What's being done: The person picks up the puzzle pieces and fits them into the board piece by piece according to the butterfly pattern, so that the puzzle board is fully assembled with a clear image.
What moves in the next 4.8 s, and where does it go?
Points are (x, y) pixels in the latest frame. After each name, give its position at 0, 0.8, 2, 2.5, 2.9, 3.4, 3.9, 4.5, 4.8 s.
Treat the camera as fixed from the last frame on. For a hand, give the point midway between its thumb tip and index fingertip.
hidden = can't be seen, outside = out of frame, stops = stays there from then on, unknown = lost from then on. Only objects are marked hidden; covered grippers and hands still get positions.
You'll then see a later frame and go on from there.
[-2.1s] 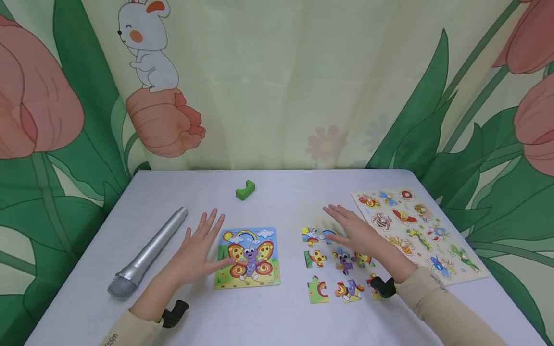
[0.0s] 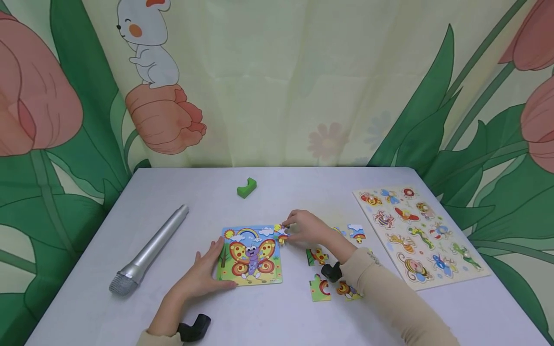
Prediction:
sun corner puzzle piece: (281, 234) (246, 236) (232, 237) stops
right hand: (286, 235) (251, 240) (248, 235) (276, 230) (303, 228) (329, 232) (337, 236) stops

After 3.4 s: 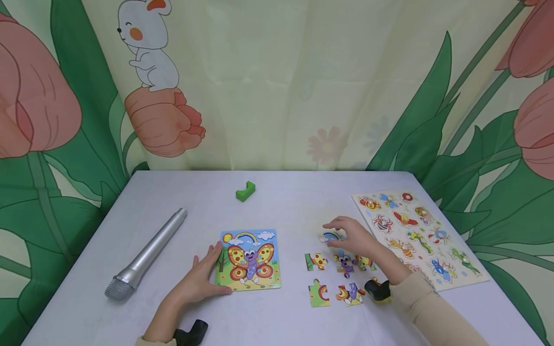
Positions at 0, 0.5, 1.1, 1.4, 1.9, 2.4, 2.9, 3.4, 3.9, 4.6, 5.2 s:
blue rainbow puzzle piece: (332, 237) (331, 238) (331, 238) (328, 237) (315, 237) (292, 237) (269, 238) (251, 240) (246, 241) stops
right hand: (328, 236) (337, 240) (338, 240) (336, 239) (322, 239) (298, 239) (275, 241) (258, 242) (251, 244) stops

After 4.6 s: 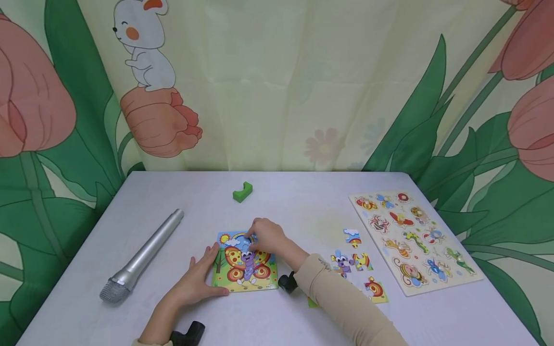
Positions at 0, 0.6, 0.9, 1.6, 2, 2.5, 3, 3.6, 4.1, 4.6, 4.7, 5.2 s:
cloud corner puzzle piece: (352, 236) (352, 236) (352, 236) (352, 236) (352, 236) (352, 236) (353, 236) (353, 237) (352, 237) (335, 236) (331, 235) (304, 234)
right hand: (248, 245) (247, 246) (253, 243) (288, 231) (310, 229) (335, 232) (350, 237) (357, 237) (355, 238) (339, 236) (335, 236) (309, 236)

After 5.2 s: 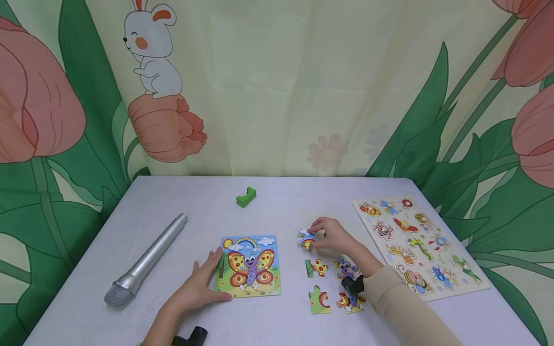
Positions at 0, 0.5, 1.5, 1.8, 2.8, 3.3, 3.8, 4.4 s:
cloud corner puzzle piece: (307, 238) (283, 243) (269, 245) (268, 244) (267, 244) (270, 241) stops
right hand: (312, 241) (287, 245) (268, 250) (267, 251) (271, 247) (302, 254) (319, 270) (316, 271)

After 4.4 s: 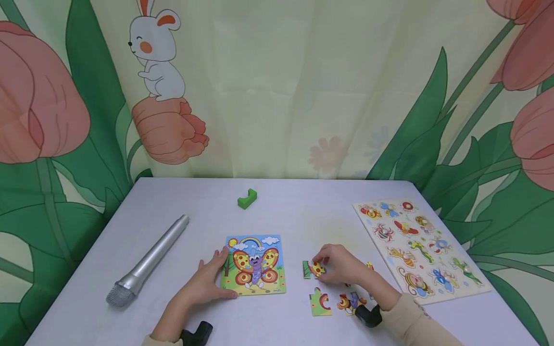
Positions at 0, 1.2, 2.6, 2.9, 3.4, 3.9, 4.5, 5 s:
tree and wing puzzle piece: (313, 269) (246, 261) (237, 259) stops
right hand: (317, 272) (252, 267) (242, 268) (240, 268) (241, 270) (242, 273) (240, 268) (257, 266)

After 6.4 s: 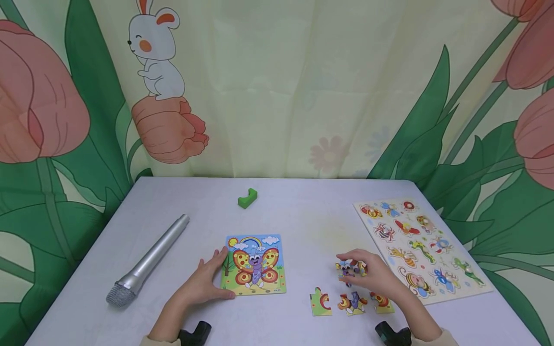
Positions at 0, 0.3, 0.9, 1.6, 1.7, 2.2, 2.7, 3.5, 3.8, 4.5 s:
purple butterfly face puzzle piece: (347, 270) (347, 270) (347, 272) (339, 269) (333, 268) (312, 261) (290, 258) (260, 260) (257, 260) (256, 261)
right hand: (342, 269) (346, 271) (350, 274) (342, 271) (337, 270) (315, 265) (294, 261) (263, 263) (259, 263) (255, 266)

